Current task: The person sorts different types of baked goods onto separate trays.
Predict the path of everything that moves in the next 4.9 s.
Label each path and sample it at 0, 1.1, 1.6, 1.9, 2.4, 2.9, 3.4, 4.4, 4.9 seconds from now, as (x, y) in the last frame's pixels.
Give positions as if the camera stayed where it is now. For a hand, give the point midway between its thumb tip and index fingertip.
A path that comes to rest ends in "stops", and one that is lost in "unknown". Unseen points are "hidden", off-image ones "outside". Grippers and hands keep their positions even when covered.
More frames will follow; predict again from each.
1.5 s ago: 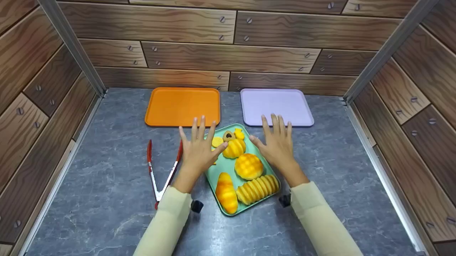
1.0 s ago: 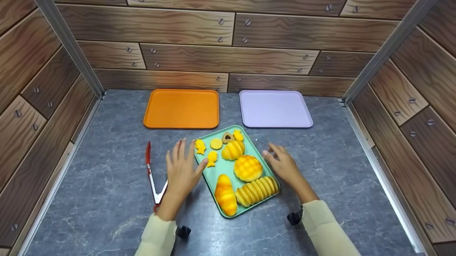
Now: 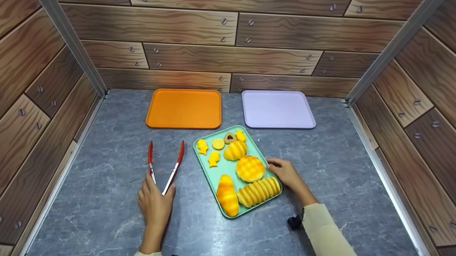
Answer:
red-tipped metal tongs: (164, 174) (164, 173) (165, 171) (164, 171) (176, 169) (190, 175) (194, 176) (199, 173) (199, 167)
left hand: (169, 180) (170, 180) (169, 176) (169, 175) (178, 179) (191, 184) (195, 184) (200, 180) (200, 175)

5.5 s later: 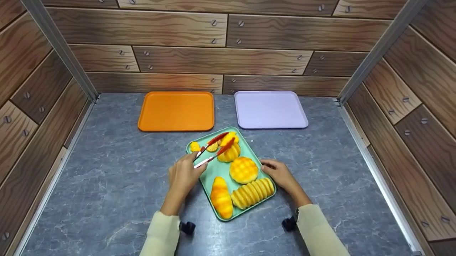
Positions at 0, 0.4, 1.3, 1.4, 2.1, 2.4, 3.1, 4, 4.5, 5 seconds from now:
red-tipped metal tongs: (210, 151) (222, 140) (232, 126) (232, 126) (234, 124) (232, 125) (215, 141) (185, 158) stops
yellow fish-shaped cookie: (227, 139) (237, 130) (245, 121) stops
left hand: (210, 160) (221, 148) (233, 137) (234, 136) (238, 135) (235, 134) (215, 147) (187, 167) (182, 170) (186, 171)

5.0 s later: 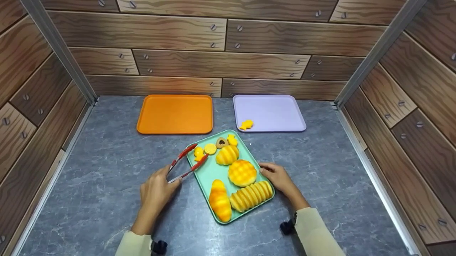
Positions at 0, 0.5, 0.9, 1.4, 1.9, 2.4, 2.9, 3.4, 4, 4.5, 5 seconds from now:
red-tipped metal tongs: (184, 164) (185, 165) (186, 166) (186, 166) (186, 166) (186, 165) (186, 163) (189, 157) (210, 140) (234, 128) (246, 124)
yellow fish-shaped cookie: (199, 154) (200, 154) (200, 157) (199, 158) (200, 157) (200, 156) (199, 154) (202, 148) (223, 132) (247, 121) (258, 119)
left hand: (184, 174) (185, 174) (186, 174) (187, 175) (187, 174) (187, 173) (187, 172) (190, 166) (211, 148) (234, 135) (248, 131)

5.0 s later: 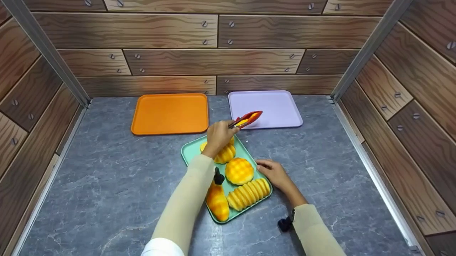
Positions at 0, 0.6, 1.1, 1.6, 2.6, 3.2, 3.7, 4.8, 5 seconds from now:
red-tipped metal tongs: (242, 122) (247, 119) (249, 120) (249, 121) (241, 127) (225, 136) (200, 151) (188, 158) (188, 158)
left hand: (244, 128) (251, 127) (252, 128) (250, 129) (240, 134) (224, 144) (201, 160) (188, 166) (189, 166)

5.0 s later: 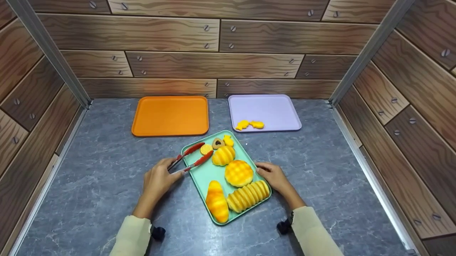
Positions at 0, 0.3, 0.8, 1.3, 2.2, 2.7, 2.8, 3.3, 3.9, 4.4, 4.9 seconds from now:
red-tipped metal tongs: (188, 159) (188, 159) (188, 158) (207, 145) (224, 120) (226, 120) (226, 120) (223, 119) (210, 131) (197, 149) (193, 154)
round yellow cracker: (207, 149) (206, 149) (206, 146) (227, 134) (238, 114) stops
left hand: (189, 167) (188, 168) (188, 167) (207, 152) (226, 130) (228, 129) (229, 129) (225, 128) (211, 139) (197, 157) (193, 162)

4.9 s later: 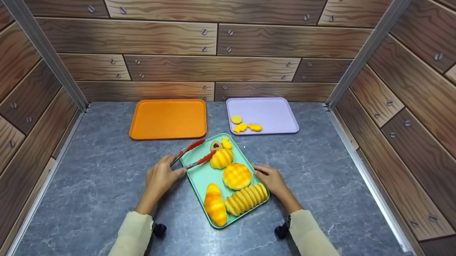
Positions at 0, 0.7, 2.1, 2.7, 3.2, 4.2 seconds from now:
red-tipped metal tongs: (191, 157) (197, 153) (212, 141) (224, 131) (233, 124) (234, 121)
brown cookie with dark heart center: (216, 146) (216, 146) (229, 132) (241, 124) (249, 118) (247, 118)
left hand: (191, 165) (197, 160) (211, 148) (224, 139) (234, 132) (235, 129)

